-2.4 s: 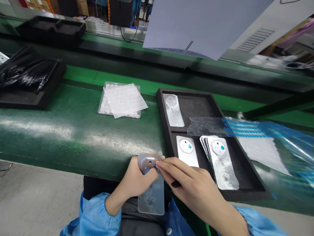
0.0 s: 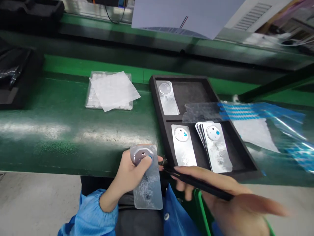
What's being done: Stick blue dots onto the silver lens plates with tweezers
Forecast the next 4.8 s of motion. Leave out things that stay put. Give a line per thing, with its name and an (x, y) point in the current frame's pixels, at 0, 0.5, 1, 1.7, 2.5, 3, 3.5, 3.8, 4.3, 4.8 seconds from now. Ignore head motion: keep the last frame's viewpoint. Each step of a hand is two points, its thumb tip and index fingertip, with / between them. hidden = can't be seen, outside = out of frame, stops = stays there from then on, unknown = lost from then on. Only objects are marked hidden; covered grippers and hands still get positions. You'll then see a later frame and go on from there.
silver lens plate: (147, 178) (135, 167) (136, 166) (136, 168) (136, 169) (136, 168) (136, 170) (136, 170) (137, 170) (137, 174)
black tweezers: (199, 184) (163, 178) (162, 174) (161, 179) (165, 183) (161, 183) (161, 184) (165, 182) (165, 182) (180, 178)
left hand: (158, 158)/(156, 151) (128, 142)/(140, 142) (129, 141)/(143, 147) (128, 142)/(144, 149) (128, 142)/(144, 148) (129, 144)/(145, 151) (128, 144)/(144, 149) (129, 144)/(144, 151) (129, 144)/(145, 151) (128, 144)/(142, 149)
right hand: (259, 205)/(172, 170) (144, 165)/(144, 158) (144, 163)/(142, 156) (144, 165)/(143, 158) (148, 166)/(146, 162) (145, 166)/(142, 161) (145, 169)/(141, 161) (148, 169)/(144, 162) (147, 170)/(143, 165) (160, 169)/(154, 169)

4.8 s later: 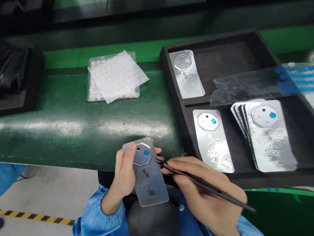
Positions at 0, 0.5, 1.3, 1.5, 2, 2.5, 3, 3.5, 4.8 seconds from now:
silver lens plate: (147, 172) (154, 177) (148, 170) (148, 170) (149, 170) (150, 167) stops
black tweezers: (206, 186) (180, 180) (175, 185) (173, 183) (173, 175) (176, 182) (169, 179) (172, 183) hidden
left hand: (134, 138)/(153, 143) (155, 151)/(142, 133) (157, 155)/(151, 154) (157, 155)/(149, 149) (157, 156)/(150, 152) (159, 156)/(159, 149) (160, 156)/(160, 150) (158, 157)/(161, 148) (151, 144)/(156, 140)
right hand: (176, 170)/(167, 170) (154, 164)/(156, 179) (154, 168)/(149, 173) (153, 168)/(151, 178) (153, 164)/(153, 172) (168, 161)/(155, 155) (169, 159)/(154, 154) (164, 160)/(154, 158) unknown

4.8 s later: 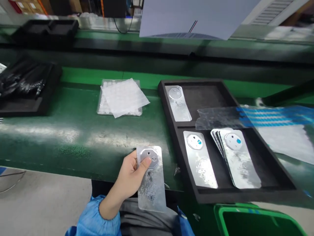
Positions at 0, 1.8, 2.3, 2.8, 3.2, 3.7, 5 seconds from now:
silver lens plate: (151, 178) hidden hidden (140, 173) (139, 173) (138, 167) (140, 171)
black tweezers: hidden hidden hidden hidden (164, 162) (154, 160) (150, 158)

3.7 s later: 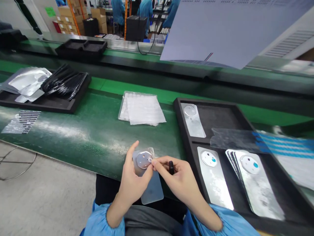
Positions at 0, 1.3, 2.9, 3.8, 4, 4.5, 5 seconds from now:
silver lens plate: (148, 176) (149, 180) (195, 117) stops
silver lens plate: (214, 178) (214, 178) (214, 178) (222, 170) (237, 176) (181, 183) (176, 186)
black tweezers: (171, 168) (169, 164) (233, 145) (225, 173) (250, 198) (204, 206) (213, 207)
left hand: (151, 163)/(137, 142) (147, 162)/(140, 146) (187, 187)/(203, 193) (187, 168)/(180, 155) (196, 173)/(187, 161) (177, 168)/(169, 166) (178, 169)/(170, 173)
right hand: (152, 160)/(150, 168) (143, 162)/(147, 170) (215, 140)/(218, 150) (218, 173)/(217, 172) (227, 183)/(217, 183) (189, 183)/(180, 178) (196, 183)/(183, 177)

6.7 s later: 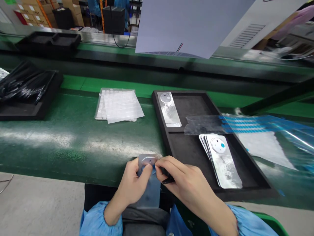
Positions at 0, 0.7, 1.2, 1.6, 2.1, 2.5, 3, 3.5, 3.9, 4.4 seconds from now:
silver lens plate: (149, 182) (148, 183) (149, 181) (149, 186) (147, 180) (149, 178) (146, 175) (145, 176) (147, 175) (149, 174)
black tweezers: (168, 179) (174, 188) (155, 139) (147, 117) (140, 99) (141, 95) (164, 146) (167, 155) (168, 155) (165, 156)
left hand: (151, 163)/(155, 174) (150, 160)/(149, 173) (151, 157)/(155, 169) (150, 159)/(148, 171) (147, 160)/(148, 170) (146, 159)/(147, 153) (141, 157)/(142, 150) (148, 161)/(150, 157) (152, 165)/(148, 154) (149, 164)/(144, 147)

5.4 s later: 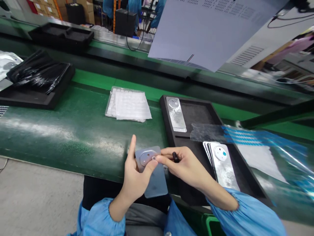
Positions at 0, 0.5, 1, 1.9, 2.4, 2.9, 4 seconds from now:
silver lens plate: (152, 172) (144, 156) (105, 144) (176, 112) stops
silver lens plate: (225, 167) (225, 167) (225, 167) (225, 167) (238, 171) (165, 184) (155, 182)
black tweezers: (176, 157) (188, 174) (201, 193) (235, 158) (277, 180) (188, 191) (187, 189)
left hand: (155, 159)/(135, 138) (143, 161)/(139, 148) (112, 142)/(103, 131) (159, 157)/(149, 148) (162, 158)/(151, 148) (169, 163)/(162, 156) (156, 167)/(150, 164)

